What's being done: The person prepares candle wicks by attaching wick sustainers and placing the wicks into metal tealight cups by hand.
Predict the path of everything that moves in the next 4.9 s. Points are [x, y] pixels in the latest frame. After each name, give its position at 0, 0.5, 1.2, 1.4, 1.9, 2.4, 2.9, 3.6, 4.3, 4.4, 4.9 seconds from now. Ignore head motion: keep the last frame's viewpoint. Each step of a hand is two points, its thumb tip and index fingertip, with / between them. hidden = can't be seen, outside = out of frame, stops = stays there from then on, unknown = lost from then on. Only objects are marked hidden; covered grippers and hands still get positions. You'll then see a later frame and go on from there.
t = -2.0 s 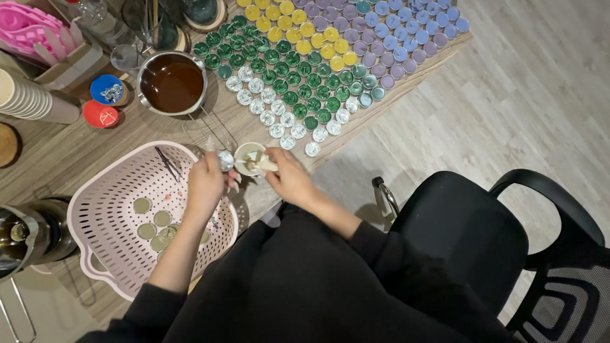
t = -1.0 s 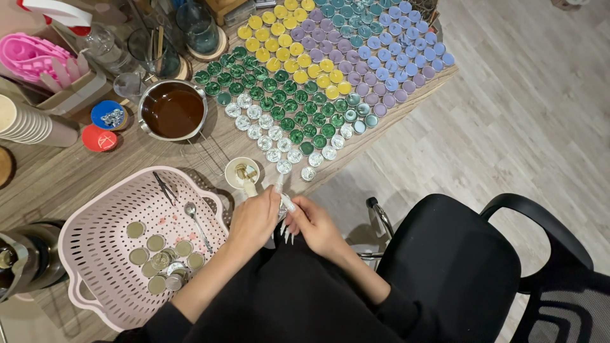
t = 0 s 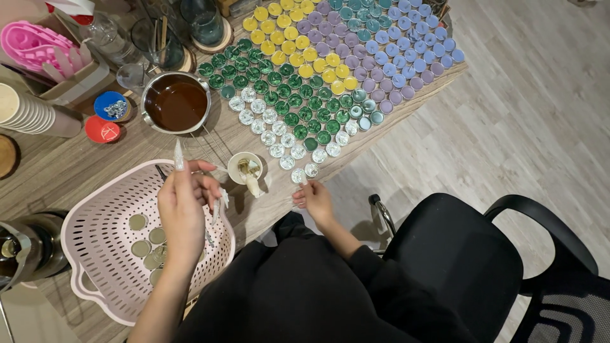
left hand: [182, 163]/[212, 170] [185, 166]/[214, 173] [266, 200]/[259, 173] [270, 198]/[259, 166] [247, 199]/[238, 171] [267, 219]/[259, 180] [291, 266]/[302, 194] [205, 228]/[149, 162] [228, 255]/[219, 208] [239, 272]/[236, 230] [291, 274]/[286, 254]
right hand: [305, 182]/[299, 187] [312, 183]/[314, 182] [317, 178]/[319, 177] [307, 187]/[299, 192] [299, 189]/[288, 185] [291, 186]/[280, 177] [304, 161]/[279, 172] [379, 168]/[372, 168] [354, 279]/[348, 278] [349, 287]/[342, 287] [292, 257]/[293, 261]

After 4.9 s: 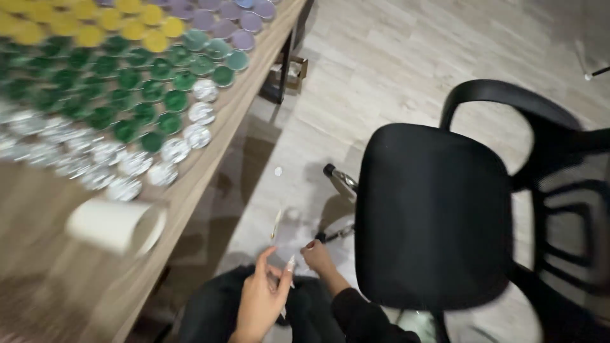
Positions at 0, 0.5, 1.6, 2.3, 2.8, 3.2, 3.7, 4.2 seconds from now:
small paper cup with wax scraps: [116, 227] [116, 227] [116, 227] outside [18, 198] [37, 188] stops
small gold spoon with white wrapped handle: [276, 225] [276, 225] [308, 218] outside outside outside outside outside
empty metal tealight cup: [278, 171] [326, 146] [361, 199] hidden hidden hidden hidden hidden
left hand: [289, 270]/[275, 250] [302, 252]/[285, 232] [308, 244]/[319, 235] outside outside outside outside outside
right hand: [303, 247]/[307, 250] [302, 170]/[308, 158] [360, 195]/[365, 185] [95, 198]/[73, 182] [78, 164]/[93, 157] [140, 138]/[158, 135] [168, 229]/[183, 211] [160, 214]/[184, 192]

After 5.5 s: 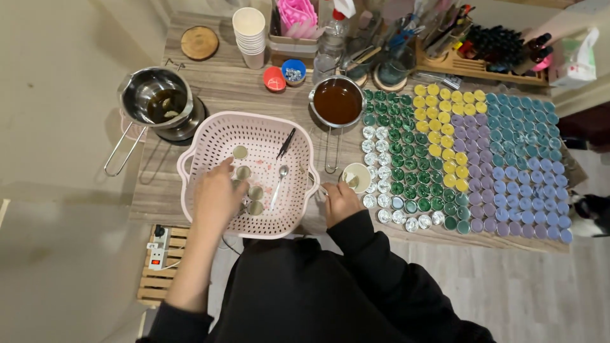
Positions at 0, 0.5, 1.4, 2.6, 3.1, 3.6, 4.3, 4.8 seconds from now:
small gold spoon with white wrapped handle: [326, 191] [298, 182] [242, 163] [242, 161] [322, 201] [353, 210] [360, 213] [361, 215]
metal tealight cup with wax residue: hidden hidden [214, 146] [237, 146] [316, 172] [351, 190] [356, 193] [352, 192]
left hand: [252, 183]/[235, 158] [247, 157]/[232, 138] [199, 136]/[222, 135] [226, 137]/[243, 136] [312, 175]/[319, 164] [354, 181]/[346, 195] [362, 179]/[355, 198] [353, 177]/[346, 182]
right hand: [328, 196]/[325, 186] [311, 199]/[310, 184] [236, 173]/[245, 169] [240, 173]/[245, 175] [316, 207]/[313, 205] [357, 214]/[345, 218] [365, 218]/[351, 218] [362, 220]/[349, 222]

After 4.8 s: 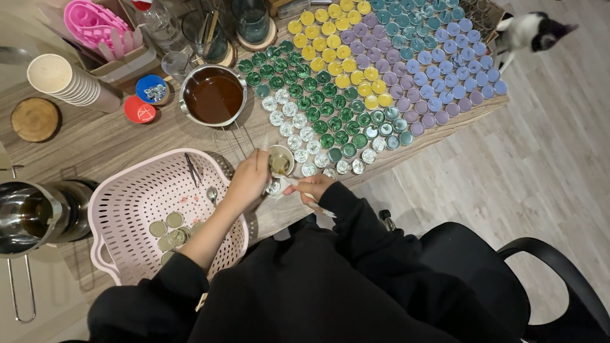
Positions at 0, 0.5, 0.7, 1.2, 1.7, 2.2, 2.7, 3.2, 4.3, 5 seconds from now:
small gold spoon with white wrapped handle: [294, 181] [297, 168] [293, 171] [302, 172] [292, 174] [301, 172] [275, 185] [313, 206] [336, 206] [331, 206]
metal tealight cup with wax residue: [274, 165] [265, 164] [274, 161] [270, 157] [276, 168] [247, 161] [253, 207] [296, 220] [324, 193] [318, 189]
left hand: [263, 152]/[265, 157] [255, 140]/[269, 166] [265, 139]/[267, 150] [259, 139]/[261, 151] [269, 145]/[269, 162] [237, 143]/[256, 169] [236, 183]/[268, 202] [274, 198]/[280, 220] [283, 219]/[281, 213] [287, 227]/[285, 219]
right hand: [296, 186]/[287, 194] [304, 175]/[299, 163] [296, 178]/[289, 162] [302, 177]/[301, 166] [296, 183]/[293, 171] [304, 180]/[304, 170] [270, 206]/[268, 198] [309, 214]/[305, 204] [324, 202]/[334, 198] [327, 202]/[332, 197]

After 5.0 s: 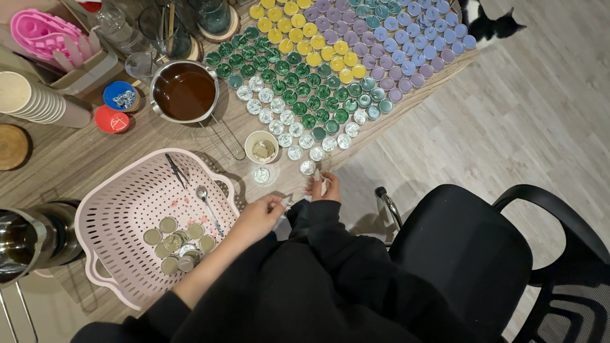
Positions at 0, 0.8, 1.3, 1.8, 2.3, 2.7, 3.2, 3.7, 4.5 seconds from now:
small gold spoon with white wrapped handle: [323, 183] [271, 168] [267, 158] stops
left hand: [282, 206]/[279, 201] [264, 194]/[264, 192] [260, 192]/[260, 186] [263, 198]/[261, 191] [265, 197]/[263, 188] [269, 197]/[266, 188] [280, 194]/[276, 186] [285, 197]/[281, 189] [209, 184]/[217, 193]
right hand: [318, 179]/[323, 174] [266, 171]/[275, 159] [305, 180]/[313, 153] [298, 183]/[301, 156] [298, 180]/[303, 153] [321, 174]/[338, 149] [327, 168]/[351, 146] [327, 166]/[350, 145] [275, 196]/[279, 178]

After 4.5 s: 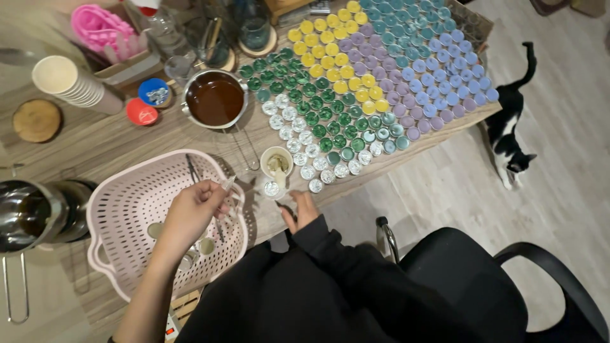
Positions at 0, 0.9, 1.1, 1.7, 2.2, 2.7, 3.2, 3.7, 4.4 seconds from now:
small gold spoon with white wrapped handle: [279, 175] [279, 175] [279, 175] [279, 175] [279, 175] [279, 175] [279, 175] [279, 175] [286, 162]
empty metal tealight cup: [272, 189] [280, 191] [296, 197] [384, 166] [381, 160] stops
left hand: [224, 191]/[228, 201] [204, 202]/[200, 202] [207, 201]/[204, 200] [231, 196]/[227, 190] [237, 200]/[232, 196] [227, 196]/[219, 196] [217, 202]/[214, 213] [167, 231]/[162, 232] [166, 217]/[145, 208]
right hand: [282, 212]/[289, 195] [278, 198]/[286, 186] [296, 200]/[303, 193] [380, 190]/[388, 186] [383, 180]/[390, 175] [385, 179]/[391, 174] [378, 173]/[385, 165] [273, 200]/[269, 160] [283, 168]/[283, 152]

